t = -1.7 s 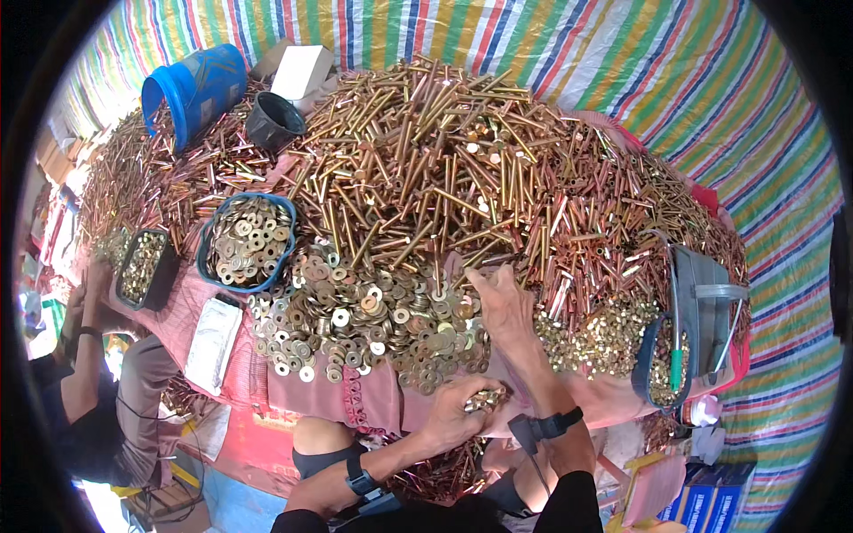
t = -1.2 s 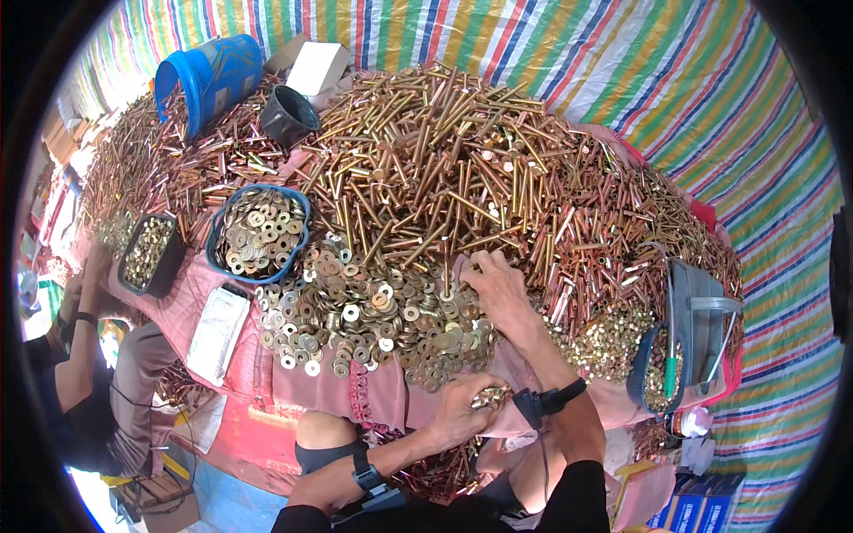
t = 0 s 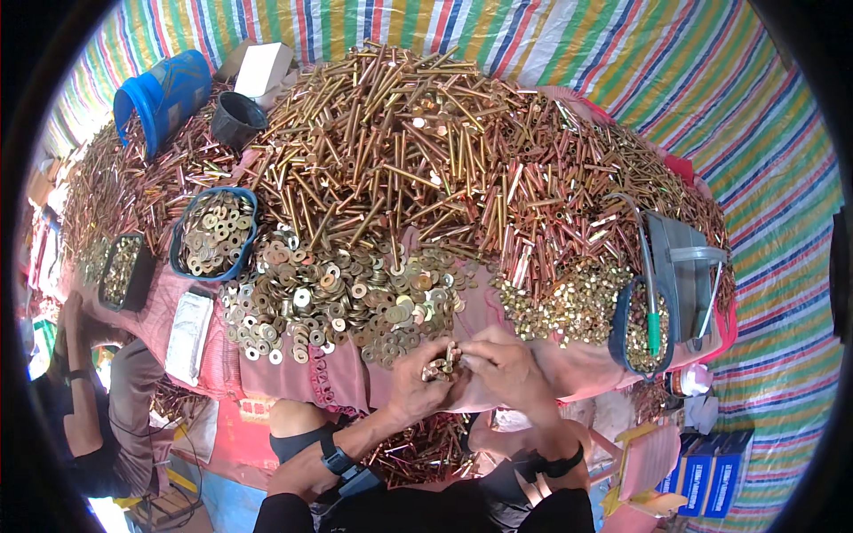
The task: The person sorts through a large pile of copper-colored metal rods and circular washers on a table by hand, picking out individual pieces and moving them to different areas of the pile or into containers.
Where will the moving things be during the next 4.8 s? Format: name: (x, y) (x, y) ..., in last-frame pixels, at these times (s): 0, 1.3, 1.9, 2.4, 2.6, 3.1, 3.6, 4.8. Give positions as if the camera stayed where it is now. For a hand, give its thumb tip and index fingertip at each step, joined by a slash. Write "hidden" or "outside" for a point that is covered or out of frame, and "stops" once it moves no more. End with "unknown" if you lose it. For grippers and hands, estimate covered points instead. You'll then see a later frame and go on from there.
bundle of metal bolts: (439, 368) (416, 342) (441, 366) (442, 366) (437, 365) (443, 368) (448, 366) (435, 371)
copper-colored metal sleeve: hidden hidden hidden hidden hidden hidden (516, 276) (468, 360)
left hand: (453, 374)/(453, 338) (446, 344)/(433, 331) (458, 375)/(459, 356) (455, 374)/(455, 357) (453, 372)/(452, 358) (450, 378)/(456, 360) stops
right hand: (471, 359)/(464, 345) (471, 337)/(463, 331) (471, 266)/(478, 267) (491, 325)/(490, 335) (475, 346)/(475, 355) (474, 271)/(477, 257) (520, 271)/(519, 267) (465, 359)/(466, 346)

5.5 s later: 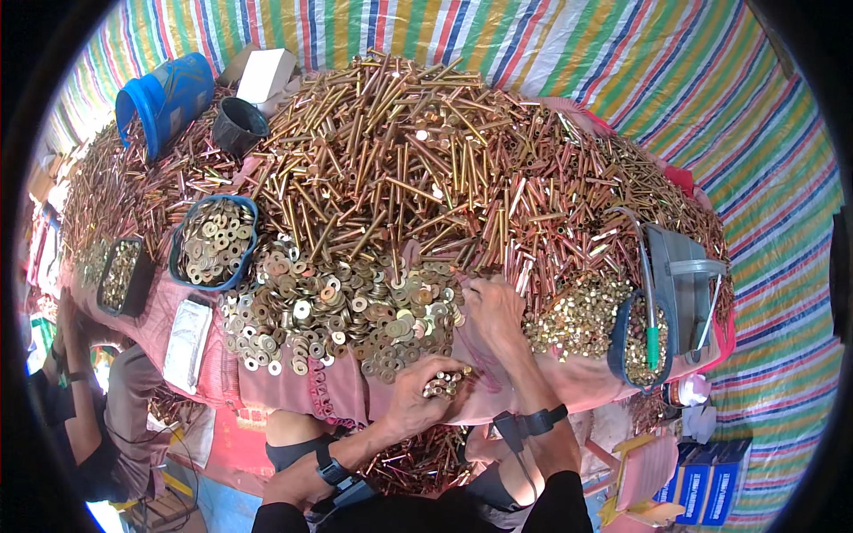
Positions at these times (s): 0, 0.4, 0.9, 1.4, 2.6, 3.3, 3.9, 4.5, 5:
bundle of metal bolts: (443, 385) (442, 380) (438, 382) (438, 378) (436, 381) (436, 382) (438, 383) (428, 370) (422, 360)
copper-colored bolt: hidden hidden hidden hidden (475, 380) (477, 381) (480, 373) (468, 428) (467, 413)
left hand: (456, 391)/(464, 367) (459, 391)/(459, 369) (458, 391)/(456, 372) (452, 385)/(455, 375) (452, 391)/(453, 378) (451, 391)/(454, 377) (451, 389)/(455, 373) (452, 371)/(445, 355) (451, 368)/(449, 351)
right hand: (469, 292)/(475, 285) (475, 299)/(477, 293) (479, 376)/(477, 364) (470, 380)/(475, 364) (459, 391)/(476, 373) (459, 395)/(480, 379) (489, 355)/(491, 350) (454, 413)/(452, 405) (468, 392)/(463, 387)

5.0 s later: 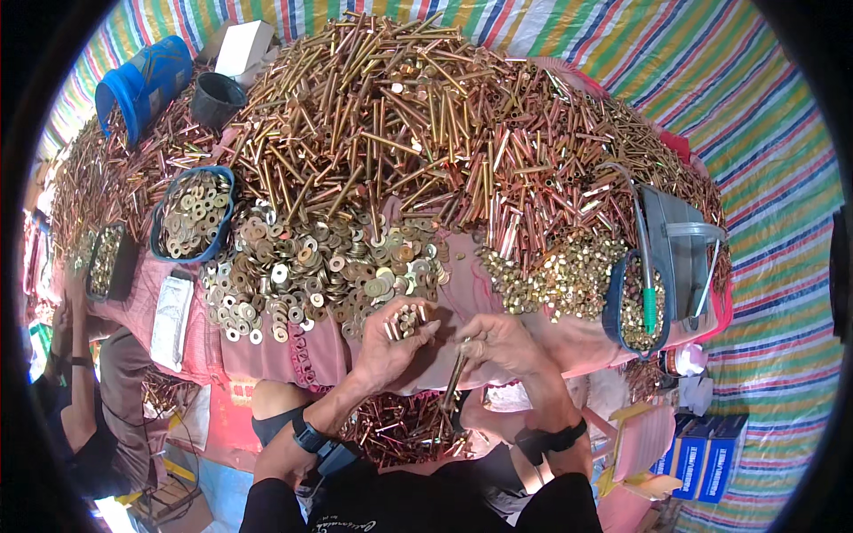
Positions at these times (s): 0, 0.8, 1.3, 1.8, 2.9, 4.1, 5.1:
bundle of metal bolts: (405, 321) (418, 344) (422, 346) (422, 343) (431, 337) (424, 334) (421, 339)
left hand: (436, 330)/(433, 311) (436, 346)/(442, 324) (438, 349)/(442, 327) (442, 344)/(442, 324) (449, 337)/(448, 323) (446, 335)/(445, 321) (438, 347)/(445, 326)
right hand: (455, 355)/(450, 349) (479, 247)/(486, 239) (491, 244)/(509, 233) (478, 244)/(498, 238) (483, 238)/(483, 227) (461, 254)/(476, 260) (464, 310)/(460, 303)

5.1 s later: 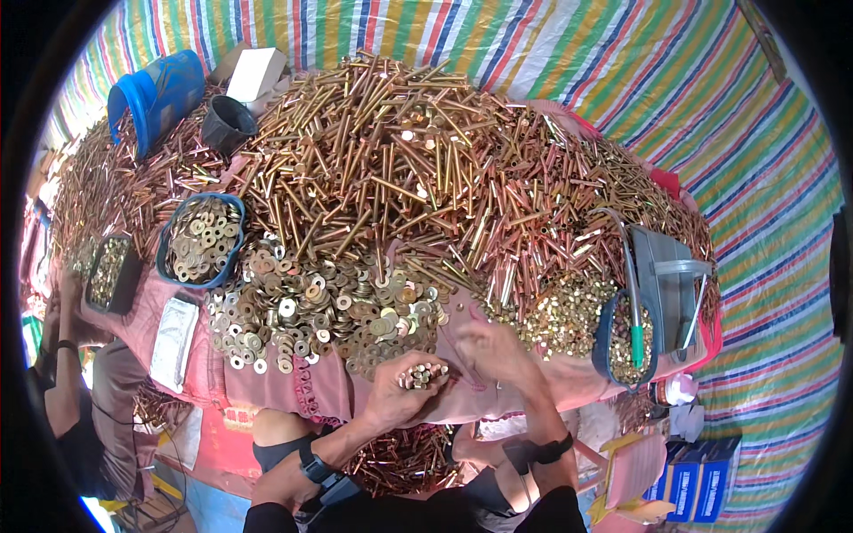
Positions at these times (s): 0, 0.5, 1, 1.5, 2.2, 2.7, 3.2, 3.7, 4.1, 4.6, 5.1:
round metal washer: hidden hidden (446, 324) (460, 330) (457, 362) (456, 366) hidden hidden hidden hidden hidden
copper-colored metal sleeve: hidden hidden hidden hidden hidden (461, 262) (493, 303) (469, 360) hidden hidden hidden
right hand: (461, 349)/(457, 342) (439, 295)/(442, 291) (452, 328)/(452, 312) (464, 331)/(464, 323) (466, 361)/(462, 355) (472, 283)/(475, 276) (487, 304)/(493, 296) (470, 363)/(480, 335) (460, 370)/(457, 352) (473, 337)/(477, 317) (463, 315)/(465, 307)

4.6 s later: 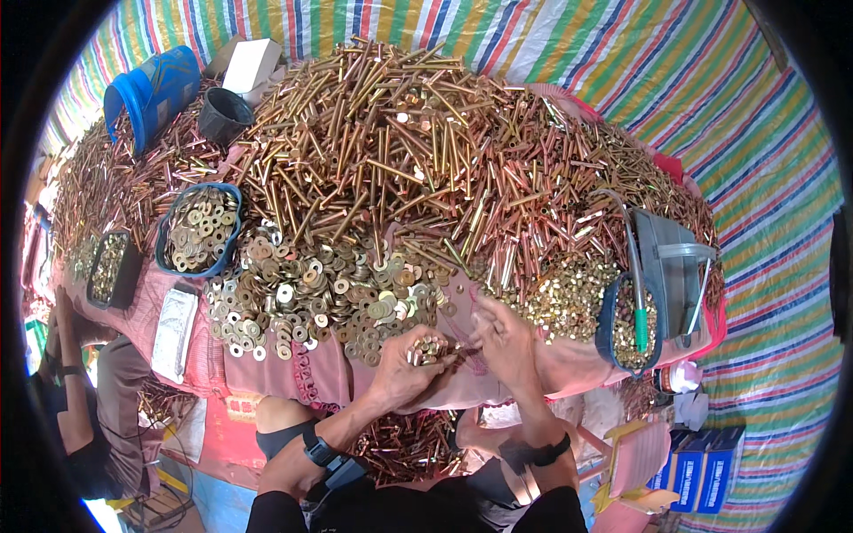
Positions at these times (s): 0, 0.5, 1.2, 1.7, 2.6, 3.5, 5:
right hand: (474, 320)/(477, 300) (463, 299)/(466, 290) (468, 345)/(464, 324) (460, 349)/(463, 335) (450, 359)/(469, 344) (462, 314)/(464, 308) (475, 272)/(482, 264)

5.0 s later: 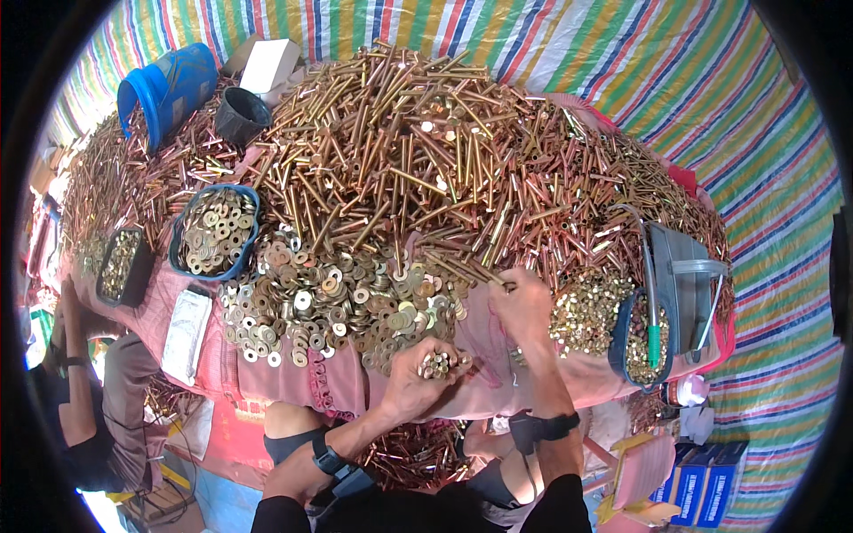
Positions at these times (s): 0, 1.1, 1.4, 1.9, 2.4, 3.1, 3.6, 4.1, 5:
copper-colored metal sleeve: (496, 277) (488, 342) (471, 353) hidden hidden hidden hidden hidden hidden
right hand: (493, 283)/(500, 276) (475, 351)/(490, 343) (467, 361)/(478, 351) (477, 363)/(470, 347) (496, 294)/(494, 286) (504, 322)/(494, 306) (482, 364)/(476, 347) (479, 369)/(475, 353) (463, 378)/(474, 360)

